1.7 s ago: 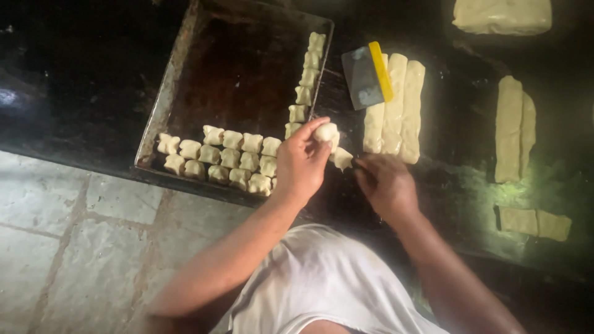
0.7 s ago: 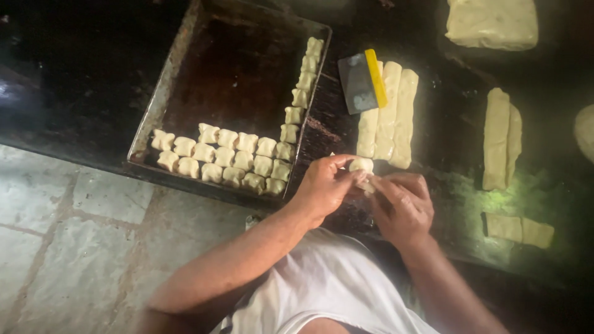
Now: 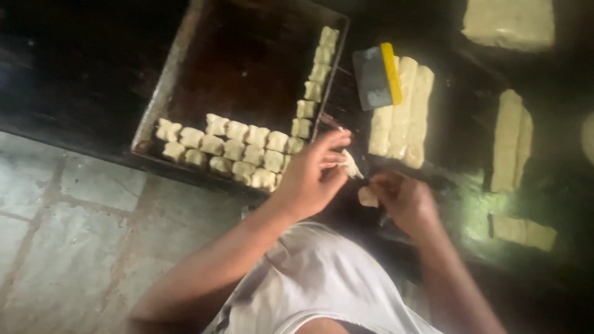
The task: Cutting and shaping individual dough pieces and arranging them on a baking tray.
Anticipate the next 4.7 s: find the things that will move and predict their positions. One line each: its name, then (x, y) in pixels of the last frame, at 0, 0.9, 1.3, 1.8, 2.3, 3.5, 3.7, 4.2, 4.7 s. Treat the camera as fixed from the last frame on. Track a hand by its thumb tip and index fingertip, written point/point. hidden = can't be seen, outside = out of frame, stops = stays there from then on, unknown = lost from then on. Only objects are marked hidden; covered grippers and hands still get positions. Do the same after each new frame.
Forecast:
small dough piece: (368, 196) (202, 125) (210, 129) (209, 128) (216, 129) stops
small dough piece: (510, 230) hidden hidden hidden (526, 226) (427, 203) (407, 193) (361, 182) (265, 106)
left hand: (346, 168)/(345, 131) (183, 127)/(178, 110) (203, 132)/(217, 118) (197, 123)/(212, 115) (349, 154)/(365, 130) (418, 219)/(413, 189) (404, 210)/(412, 196) (357, 190)/(358, 179) (194, 174)/(175, 150)
right hand: (377, 185)/(378, 176) (235, 148)/(222, 129) (358, 157)/(357, 143) (495, 206)/(493, 202) (527, 235)/(530, 223) (423, 202)/(424, 190) (400, 211)/(420, 191) (373, 186)/(372, 163) (268, 109)/(268, 91)

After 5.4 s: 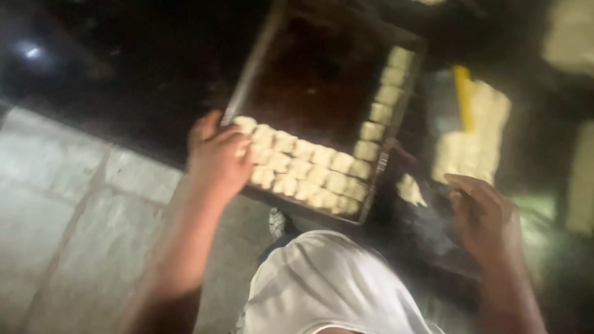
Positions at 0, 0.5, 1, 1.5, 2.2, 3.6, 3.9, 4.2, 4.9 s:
small dough piece: hidden outside (500, 250) (494, 250) (486, 238) (418, 191) (413, 197) (386, 207) (359, 151)
left hand: (248, 146)/(244, 141) (425, 180)/(435, 167) (492, 255)/(508, 251) (499, 259)/(495, 251) (411, 225)/(398, 221) (422, 198)/(421, 184) (415, 207)/(416, 198) (377, 206)/(377, 174) (355, 156)/(359, 150)
right hand: (449, 190)/(445, 177) outside (505, 250)/(505, 241) (495, 242)/(496, 231) (508, 207)/(488, 189) (432, 242)/(458, 203) (443, 202)/(445, 205) (401, 211)/(395, 197) (441, 195)/(438, 182)

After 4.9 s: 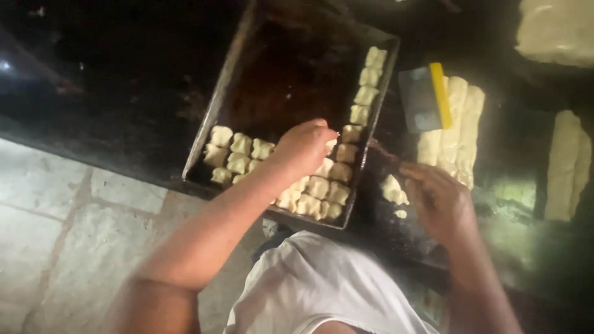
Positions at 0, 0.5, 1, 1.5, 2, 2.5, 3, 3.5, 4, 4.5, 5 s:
dough scraper with yellow handle: (426, 98) (426, 98) (426, 98) (426, 98) (426, 98) (426, 98) (426, 98) (426, 98) (410, 91) (492, 235) (517, 257)
long dough strip: (470, 136) (470, 136) (482, 165) (593, 270) (585, 270) (588, 258) (539, 236) (513, 227) (507, 234) (507, 234) hidden
left hand: (327, 150)/(330, 143) (318, 139)/(324, 132) (438, 194)/(448, 157) (517, 245)/(518, 224) (509, 256)/(515, 241) (483, 234)/(485, 222) (439, 223)/(439, 210) (399, 206)/(397, 193) (349, 200)/(353, 177) (381, 203)/(380, 190) (419, 216)/(426, 200)
right hand: (408, 182)/(405, 170) (481, 134)/(487, 114) (469, 195)/(477, 169) outside (554, 278)/(576, 260) (506, 260)/(524, 241) (439, 247)/(453, 222) (396, 242)/(406, 216) (401, 97)/(442, 60) (495, 213)/(514, 200) (509, 232)/(524, 227)

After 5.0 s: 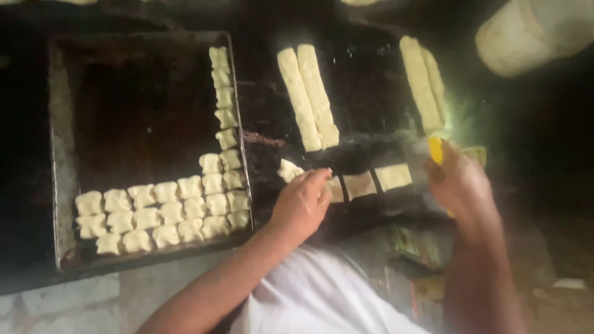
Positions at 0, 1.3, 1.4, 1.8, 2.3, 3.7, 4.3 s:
dough scraper with yellow handle: (434, 174) (310, 107) stops
small dough piece: (332, 190) (341, 206) (320, 198) (288, 154) (294, 164) (356, 186) (299, 172)
left hand: (327, 190)/(326, 171) (331, 215)/(330, 200) (315, 209)/(309, 195) (291, 164)/(276, 146) (295, 172)/(293, 165) (364, 200)/(356, 180) (304, 178)/(296, 160)
right hand: (416, 158)/(428, 147) (347, 124)/(341, 116) (341, 160)/(340, 155) (321, 190)/(308, 172) (334, 217)/(326, 215) (349, 170)/(343, 164) (319, 193)/(313, 189)

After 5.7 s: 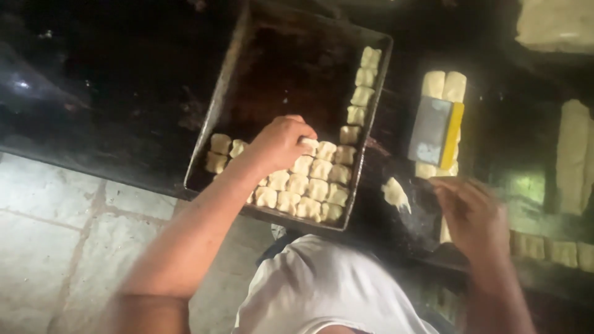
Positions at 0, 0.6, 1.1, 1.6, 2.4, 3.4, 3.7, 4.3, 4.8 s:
small dough piece: (446, 231) (446, 224) (393, 173) (392, 170) (436, 213) (389, 186) (352, 187) (310, 139) (288, 139)
left hand: (309, 146)/(312, 139) (315, 135)/(314, 114) (405, 187)/(397, 181) (397, 180)/(390, 168) (439, 205)/(452, 204) (390, 201)/(400, 186) (350, 198)/(352, 176) (298, 145)/(301, 136) (281, 132)/(292, 127)
right hand: (436, 189)/(433, 183) (471, 226)/(476, 214) (417, 204)/(417, 194) (427, 252)/(420, 246) (441, 240)/(457, 222) (406, 214)/(412, 206) (368, 192)/(360, 172) (355, 130)/(350, 104) (528, 207)/(524, 198)

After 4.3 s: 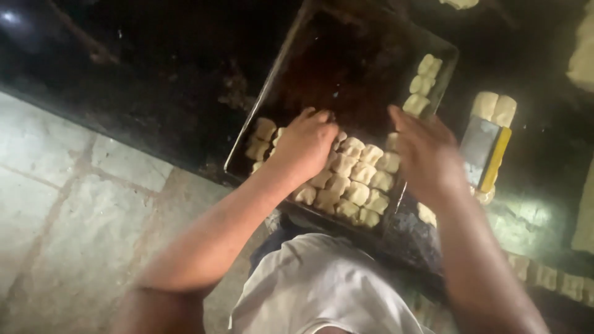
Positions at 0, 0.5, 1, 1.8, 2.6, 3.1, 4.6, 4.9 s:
small dough piece: (338, 139) (316, 136) (335, 142) stops
small dough piece: (518, 266) (518, 266) (455, 266) (436, 207) (461, 228) (535, 256) (324, 124) (319, 133)
left hand: (327, 144)/(331, 135) (310, 127)/(320, 124) (458, 269)/(467, 233) (433, 211)/(438, 197) (459, 226)/(462, 221) (426, 234)/(411, 234) (294, 155)/(291, 129) (307, 129)/(312, 120)
right hand: (392, 138)/(391, 112) (536, 238)/(534, 228) (467, 262)/(473, 250) (457, 242)/(453, 229) (477, 226)/(483, 221) (568, 273)/(566, 260) (328, 125)/(329, 116) (351, 126)/(342, 106)

